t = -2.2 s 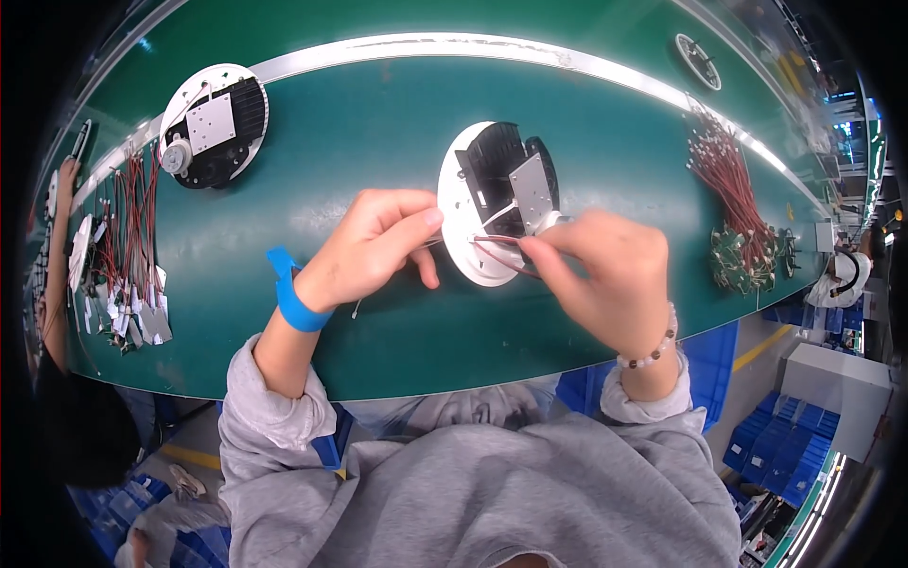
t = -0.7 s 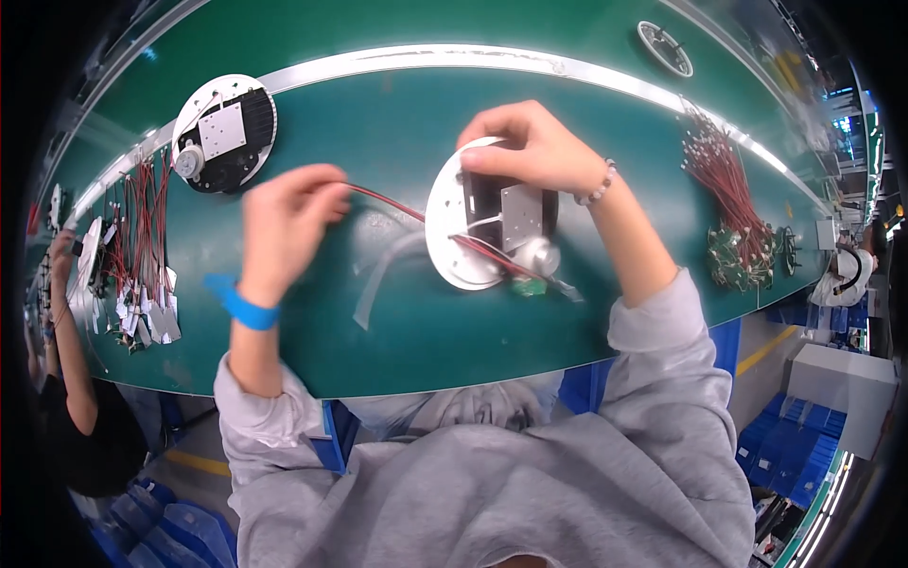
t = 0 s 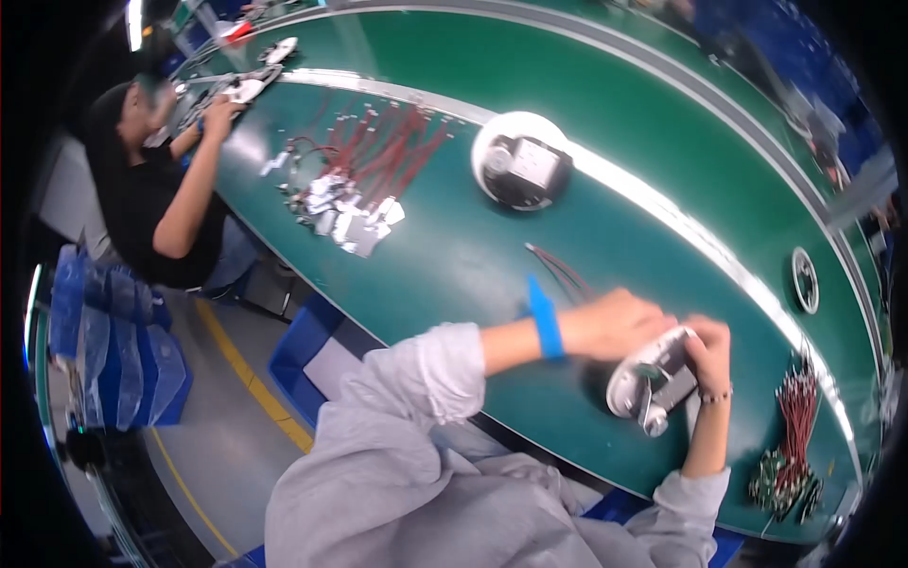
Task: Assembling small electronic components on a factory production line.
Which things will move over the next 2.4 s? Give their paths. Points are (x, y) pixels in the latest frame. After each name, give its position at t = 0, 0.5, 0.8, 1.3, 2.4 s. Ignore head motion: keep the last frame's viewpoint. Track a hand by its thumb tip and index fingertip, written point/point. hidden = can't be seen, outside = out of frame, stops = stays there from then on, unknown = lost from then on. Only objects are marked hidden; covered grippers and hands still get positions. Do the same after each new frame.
white round plate assembly with black bracket and motor: (653, 378) (463, 233) (316, 85) (343, 104) (331, 93)
left hand: (667, 328)/(658, 328) (479, 239)/(457, 232) (326, 115)/(313, 103) (316, 125)/(314, 117) (352, 138)/(350, 143)
right hand: (683, 340)/(678, 337) (659, 355)/(658, 342) (659, 350)/(655, 352) (657, 355)/(655, 358) (657, 357)/(656, 361)

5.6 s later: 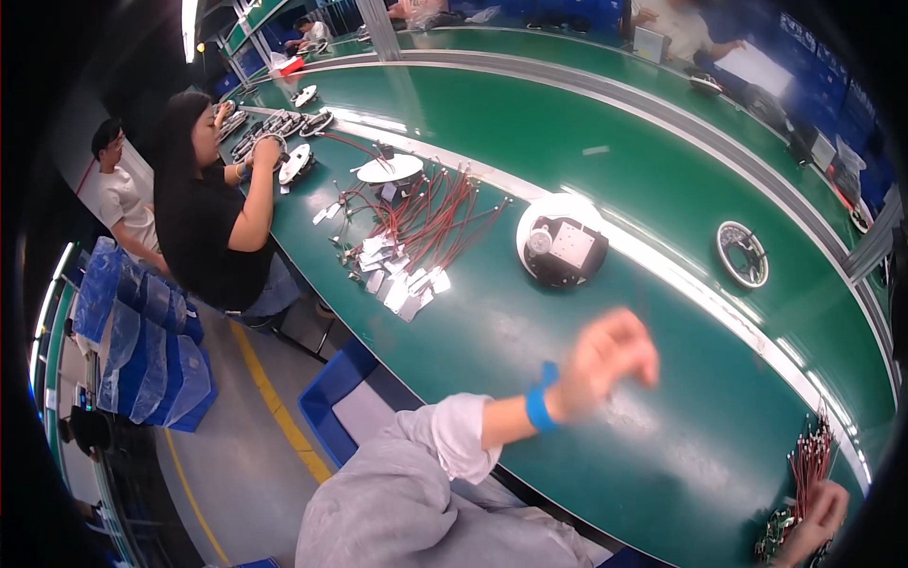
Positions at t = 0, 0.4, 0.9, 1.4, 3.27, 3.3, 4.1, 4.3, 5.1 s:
white round plate assembly with black bracket and motor: (562, 241) (562, 241) (562, 241) (577, 227) (657, 419) (658, 419) (662, 421) stops
red and black wire harness with small green circuit board: hidden (707, 447) (651, 425) (680, 418) (702, 408) (700, 408) (705, 411) (702, 405) (703, 389)
left hand: (638, 345)/(635, 347) (707, 444)/(700, 442) (691, 361)/(699, 374) (637, 246)/(636, 225) (664, 374)/(641, 385) (665, 375)/(641, 385) (665, 375)/(633, 387) (667, 376)/(636, 387) (669, 380)/(642, 390)

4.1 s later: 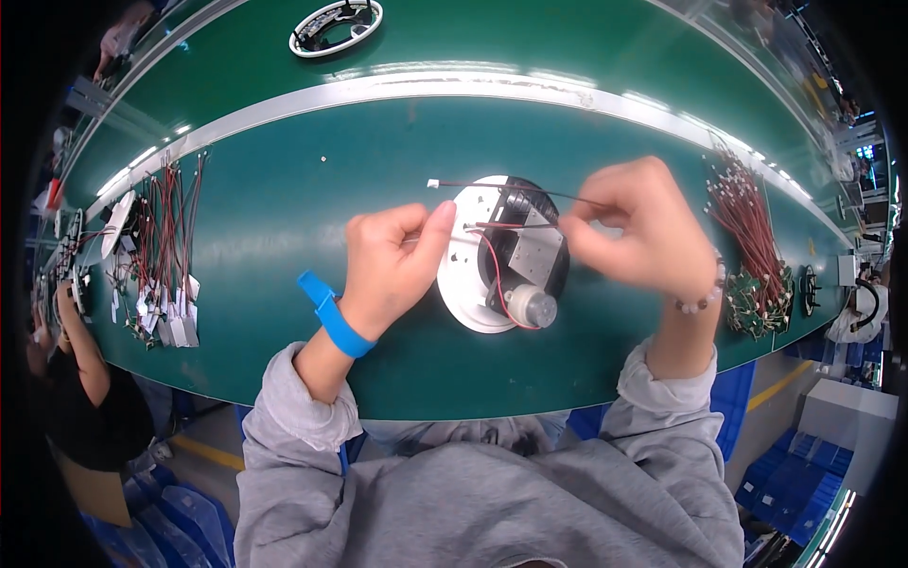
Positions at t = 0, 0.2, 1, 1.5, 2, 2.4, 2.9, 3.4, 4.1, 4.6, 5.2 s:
red and black wire harness with small green circuit board: (532, 223) (518, 220) (510, 195) (514, 202) (495, 210) (495, 206) (492, 219) (488, 195) (544, 217) (531, 209) (514, 211)
left hand: (447, 209)/(418, 249) (449, 208)/(421, 245) (453, 212)/(431, 244) (456, 216)/(434, 245) (457, 217)/(440, 247) (454, 216)/(441, 249) (449, 207)/(451, 235) (449, 203)/(468, 226) (439, 199)/(458, 217) stops
right hand: (578, 225)/(584, 223) (539, 217)/(548, 213) (518, 219)/(517, 212) (523, 221)/(522, 214) (502, 230)/(511, 218) (488, 230)/(501, 221) (494, 222)/(507, 220) (491, 205)/(498, 200) (579, 196)/(595, 203) (568, 198)/(587, 200) (561, 216)/(554, 206)

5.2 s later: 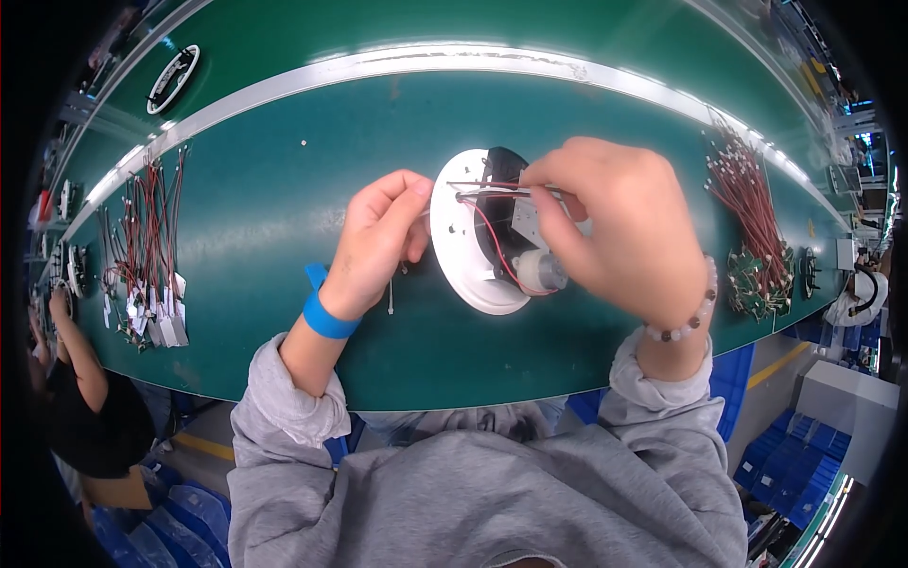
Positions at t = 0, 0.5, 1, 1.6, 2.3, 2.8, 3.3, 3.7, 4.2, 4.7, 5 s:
white round plate assembly with black bracket and motor: (494, 231) (493, 231) (487, 233) (485, 238) (491, 229) (480, 241) (499, 275) (514, 270) (139, 267) (83, 287) (94, 276)
red and black wire harness with small green circuit board: (504, 189) (497, 181) (468, 193) (623, 216) (522, 173) (371, 164) (350, 202) (320, 254) hidden hidden hidden
left hand: (425, 182)/(442, 203) (425, 182)/(442, 204) (426, 182)/(441, 205) (436, 195)/(455, 194) (427, 191)/(442, 182) (260, 148)/(273, 144) (471, 222)/(491, 177) (471, 244)/(468, 251) (138, 307)/(137, 308) (99, 284)/(93, 298) (108, 270)/(101, 278)
right hand: (556, 193)/(547, 182) (542, 181)/(532, 176) (500, 190)/(502, 183) (494, 209)/(500, 207) (492, 172)/(488, 146) (511, 172)/(487, 178) (499, 193)/(488, 198) (501, 162)/(493, 183) (494, 178)/(494, 199) (455, 180)/(464, 192) (456, 178)/(466, 187)

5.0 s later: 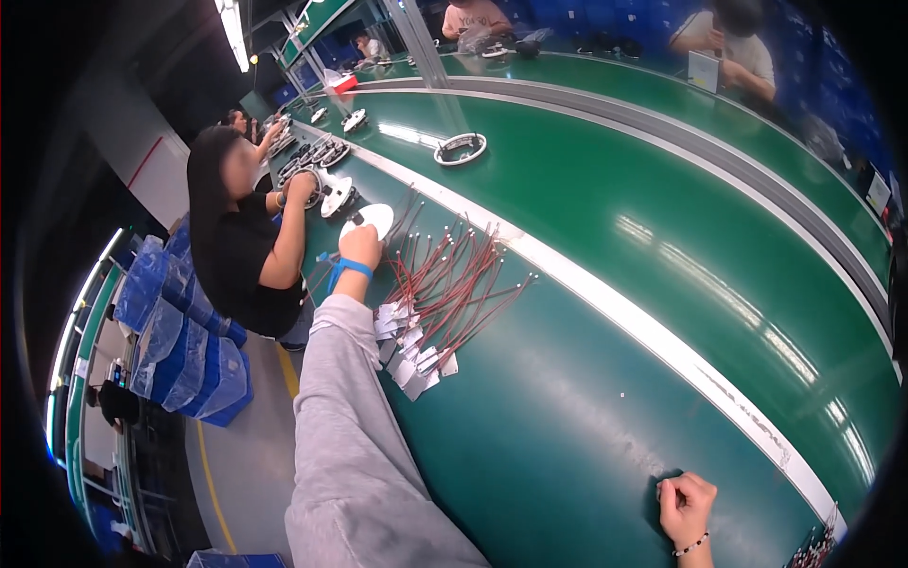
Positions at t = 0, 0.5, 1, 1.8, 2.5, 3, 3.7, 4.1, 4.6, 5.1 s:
left hand: (384, 242)/(372, 239) (644, 418)/(670, 395) (684, 478)/(686, 469) (639, 506)/(649, 502) (647, 527)/(671, 510) (639, 532)/(671, 518) (622, 516)/(653, 504) (638, 527)/(665, 513) (619, 516)/(641, 519) (619, 533)/(640, 522)
right hand: (667, 482)/(667, 491) (677, 464)/(677, 473) (677, 493)/(672, 481) unknown

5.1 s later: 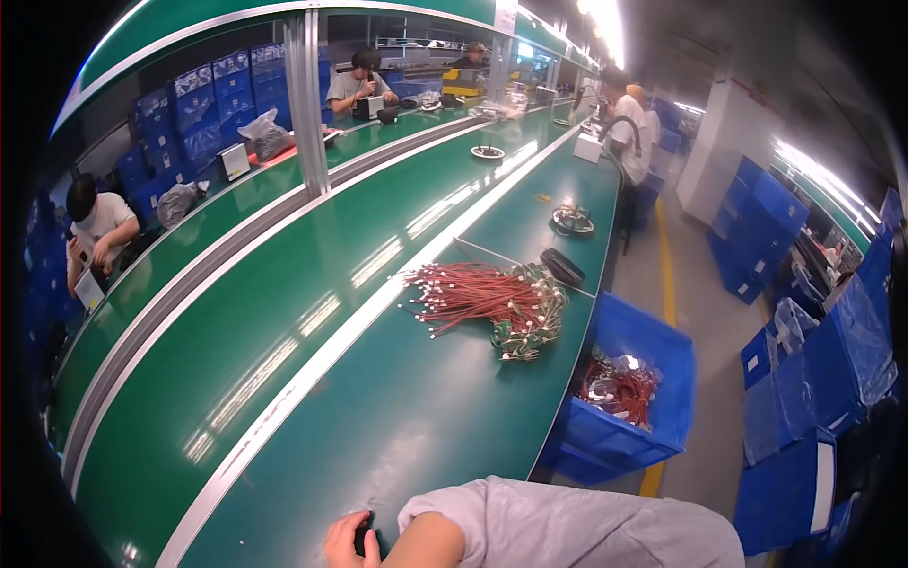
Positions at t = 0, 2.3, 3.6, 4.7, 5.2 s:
left hand: (379, 530)/(368, 514) (380, 526)/(371, 510) outside unknown

